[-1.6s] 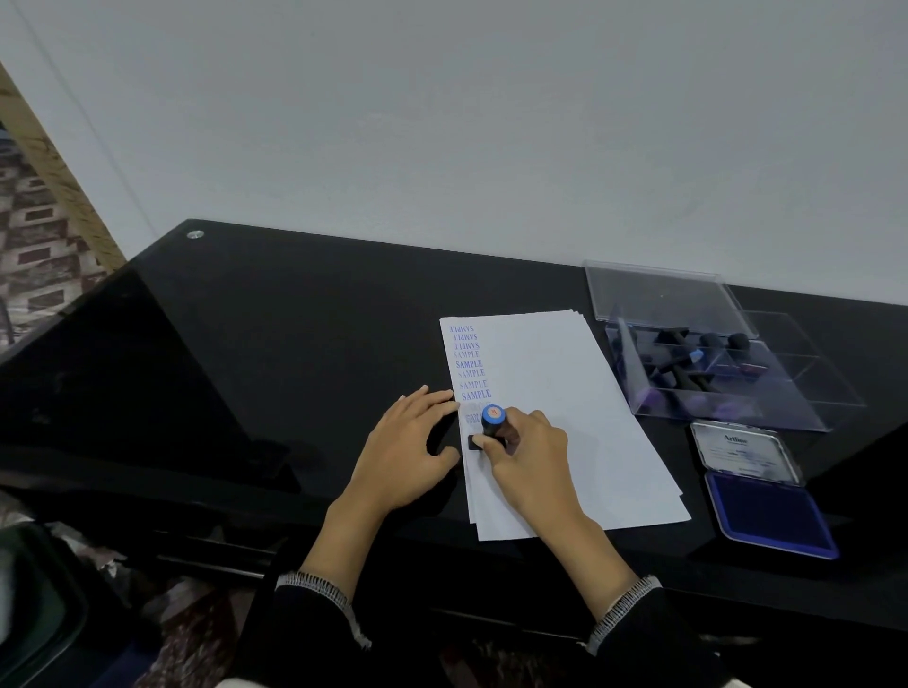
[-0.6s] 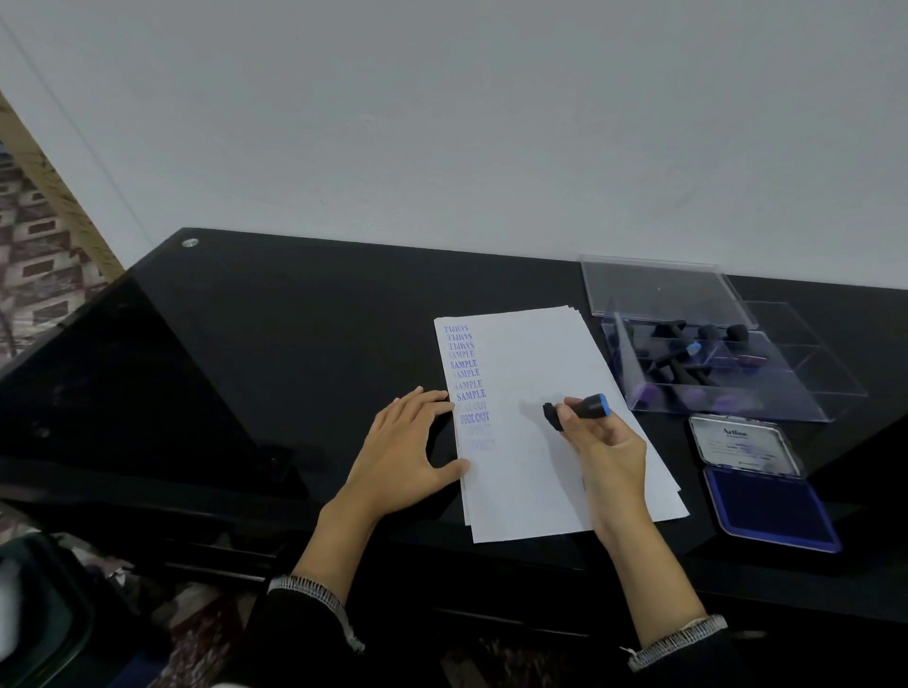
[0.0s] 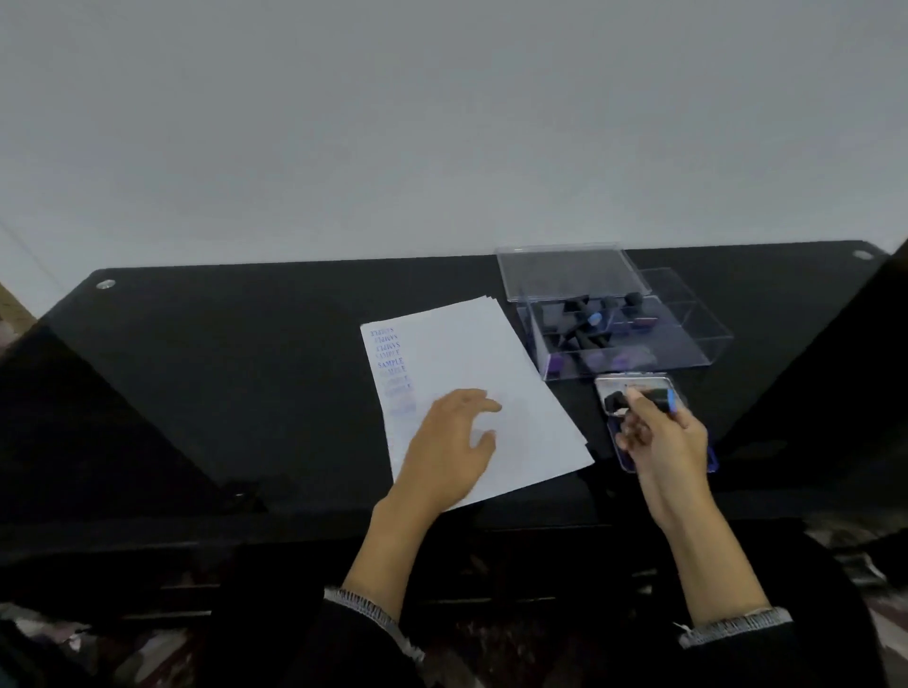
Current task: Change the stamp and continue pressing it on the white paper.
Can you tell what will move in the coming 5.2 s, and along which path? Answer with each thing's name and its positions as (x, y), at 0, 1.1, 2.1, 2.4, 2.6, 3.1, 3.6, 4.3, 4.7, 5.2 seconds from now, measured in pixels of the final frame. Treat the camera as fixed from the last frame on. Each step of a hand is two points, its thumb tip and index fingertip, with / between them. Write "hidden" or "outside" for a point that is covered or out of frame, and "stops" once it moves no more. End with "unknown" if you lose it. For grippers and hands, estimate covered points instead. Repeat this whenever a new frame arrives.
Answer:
slim black rubber stamp with blue cap: (641, 401) (705, 419) (682, 427) (681, 421) (680, 418) (687, 424) (678, 406) (676, 409) (673, 404) (449, 405)
left hand: (490, 427)/(499, 401) (646, 460)/(620, 403) (645, 461)/(623, 403) (605, 418)/(616, 392) (530, 393)/(545, 377) (395, 407)/(388, 384) (386, 402)/(383, 383) (385, 407)/(385, 387) (388, 417)/(386, 391) (389, 422)/(387, 390)
right hand: (626, 391)/(629, 399) (699, 410)/(707, 436) (687, 419)/(689, 433) (687, 442)/(688, 440) (688, 409)/(686, 422) (686, 419)/(693, 437) (672, 394)/(671, 407) (674, 401)/(680, 413) (675, 394)/(677, 407) (438, 406)/(450, 405)

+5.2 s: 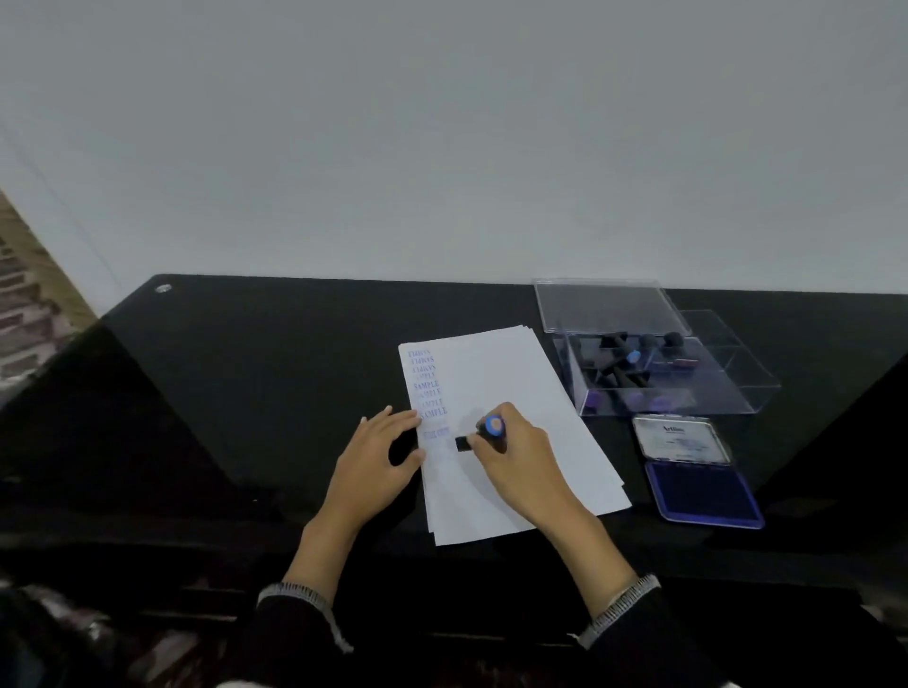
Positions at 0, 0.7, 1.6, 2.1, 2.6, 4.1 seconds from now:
slim black rubber stamp with blue cap: (484, 433) (448, 451) (443, 454) stops
right hand: (473, 432)/(485, 432) (436, 450)/(445, 447) (428, 457)/(443, 451) (427, 455)/(441, 448) (425, 447)/(434, 451) (424, 448)/(432, 443)

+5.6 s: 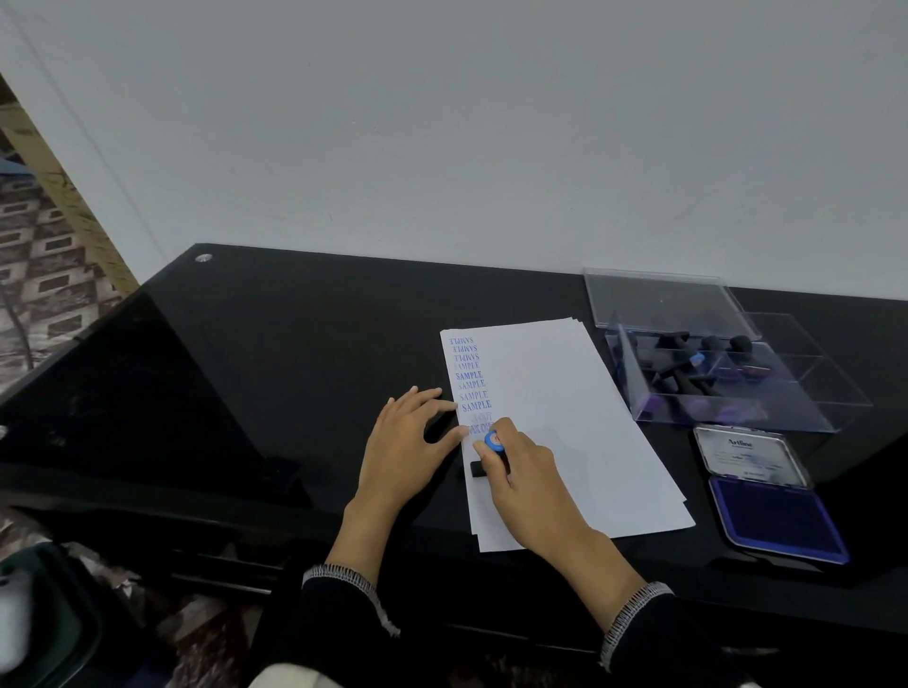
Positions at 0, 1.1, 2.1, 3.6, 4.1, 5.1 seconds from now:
slim black rubber stamp with blue cap: (490, 452) (489, 451) (567, 422) (616, 428) (760, 418) (685, 323)
left hand: (464, 424)/(454, 398) (465, 422)/(455, 396) (467, 423)/(458, 398) (476, 418)/(479, 403) (635, 410)/(641, 375) (634, 420)/(644, 366)
right hand: (473, 446)/(481, 441) (469, 445)/(478, 435) (590, 404)/(567, 420) (605, 426)/(622, 430) (742, 409)/(759, 415) (677, 316)/(685, 307)

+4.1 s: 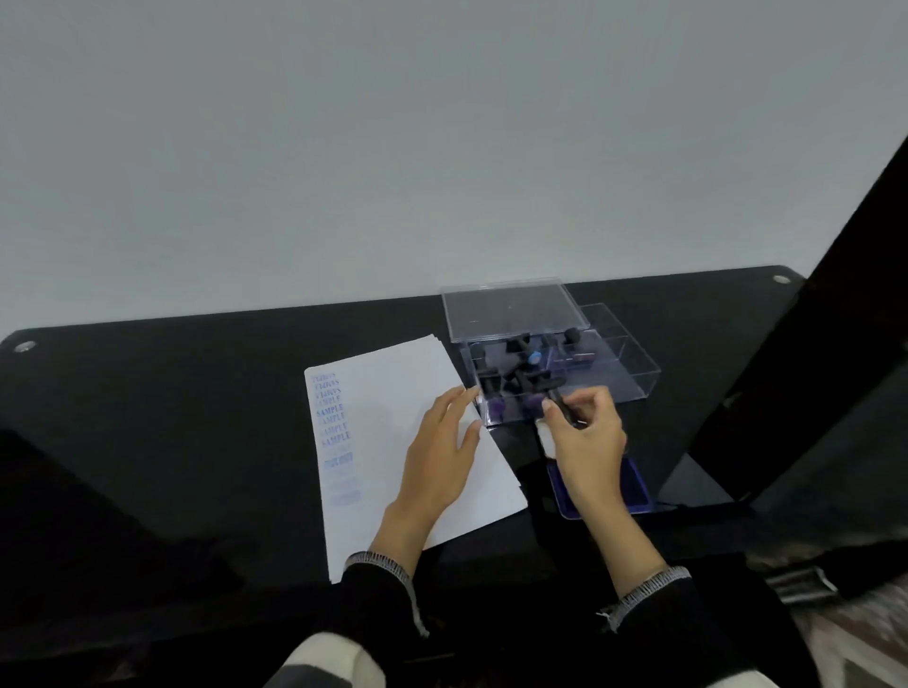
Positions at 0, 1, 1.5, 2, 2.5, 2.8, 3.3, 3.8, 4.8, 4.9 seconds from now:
slim black rubber stamp with blue cap: (563, 406) (517, 328) (521, 324) (512, 336) hidden hidden hidden (514, 363) stops
thick black rubber stamp with blue cap: (478, 355) (478, 355) (478, 355) (478, 355) (478, 355) (478, 355) (475, 339) (620, 416) (605, 448) (607, 449)
left hand: (475, 419)/(476, 385) (478, 428)/(475, 377) (477, 428)/(475, 377) (477, 427)/(476, 376) (477, 429)/(476, 378) (476, 428)/(474, 377) (478, 430)/(474, 407) (560, 483)/(553, 455) (579, 508)/(552, 446) (580, 508)/(553, 447)
right hand: (550, 400)/(564, 403) (507, 323)/(516, 313) (516, 304)/(522, 300) (498, 328)/(504, 328) (487, 354)/(503, 346) (495, 354)/(510, 343) (477, 347)/(494, 340) (613, 406)/(622, 397) (598, 456)/(600, 441) (600, 458)/(602, 442)

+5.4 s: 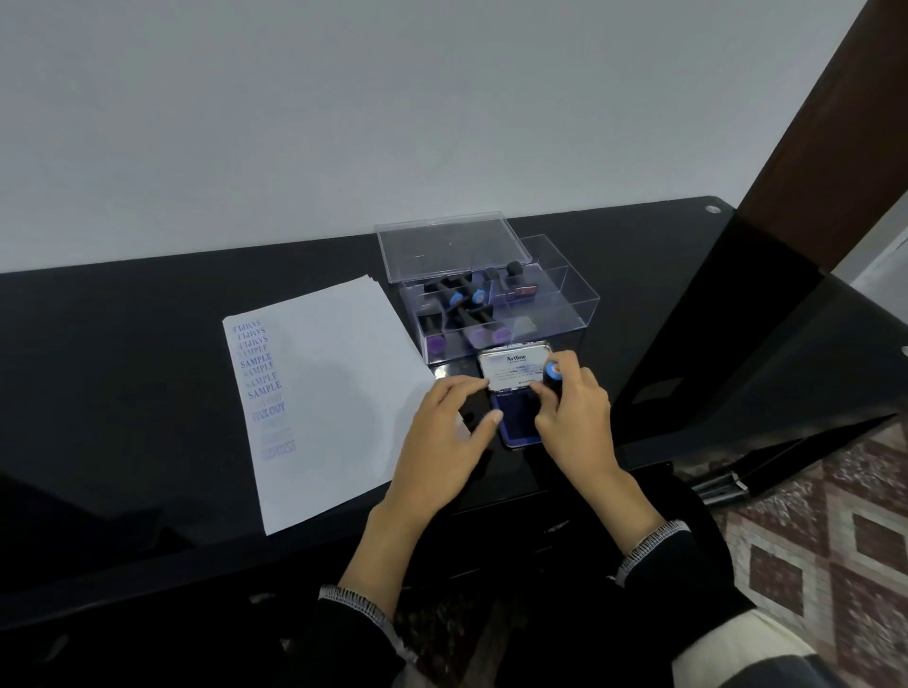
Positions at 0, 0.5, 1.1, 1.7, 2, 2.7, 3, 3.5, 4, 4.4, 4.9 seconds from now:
thick black rubber stamp with blue cap: (552, 379) (546, 382) (551, 381) (551, 384) (554, 384) (550, 382) (595, 391) (565, 403) (536, 384) (306, 419) (281, 439)
left hand: (497, 408)/(491, 377) (270, 402)/(277, 387) (259, 412)/(255, 389) (517, 439)/(489, 377) (516, 436)/(490, 377) (519, 436)/(492, 377) (516, 428)/(490, 373) (283, 420)/(293, 403) (242, 445)/(243, 420) (254, 462)/(249, 419) (252, 462)/(252, 412)
right hand: (543, 388)/(547, 368) (543, 392)/(545, 375) (546, 391)/(549, 377) (544, 391)/(547, 377) (545, 390)/(549, 378) (542, 389)/(544, 378) (580, 387)/(588, 383) (554, 406)/(565, 393) (525, 388)/(534, 370) (300, 424)/(300, 391) (280, 451)/(273, 425)

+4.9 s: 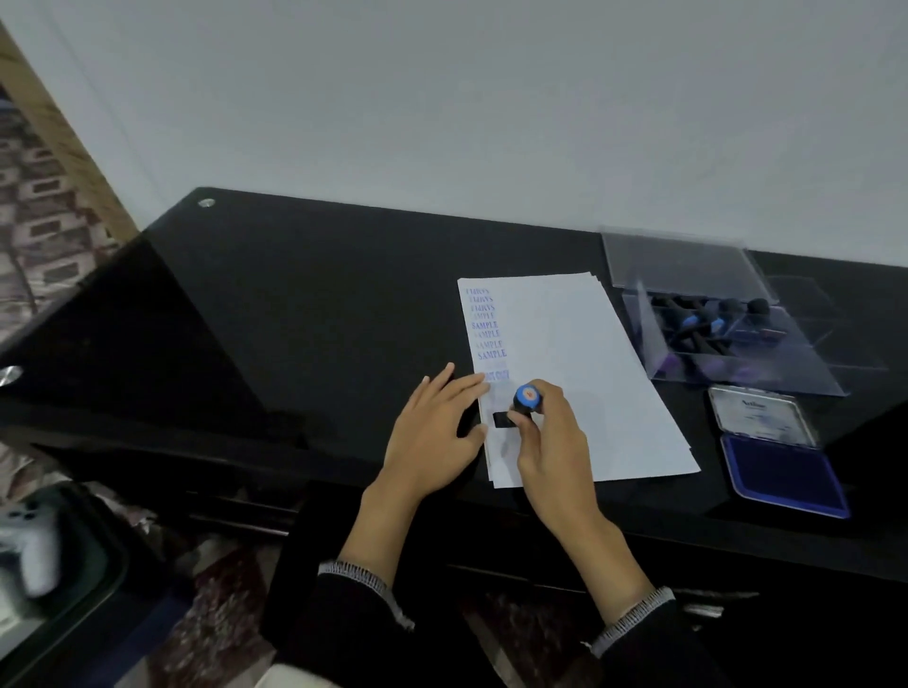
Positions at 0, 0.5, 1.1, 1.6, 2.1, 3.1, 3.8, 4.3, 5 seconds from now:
thick black rubber stamp with blue cap: (521, 404) (517, 410) (512, 412) (512, 411) (607, 391) (773, 432) (796, 462) (773, 461) (746, 454)
left hand: (482, 415)/(489, 371) (481, 414)/(480, 365) (481, 415)/(480, 365) (481, 414)/(480, 365) (480, 415)/(482, 365) (579, 416)/(606, 390) (737, 473)/(722, 422) (689, 421)/(707, 397) (478, 372)/(483, 353)
right hand: (516, 415)/(516, 390) (513, 419)/(512, 396) (508, 421)/(512, 396) (506, 418)/(512, 392) (601, 386)/(604, 384) (766, 419)/(771, 411) (781, 462)/(784, 458) (760, 458)/(773, 454) (746, 454)/(756, 448)

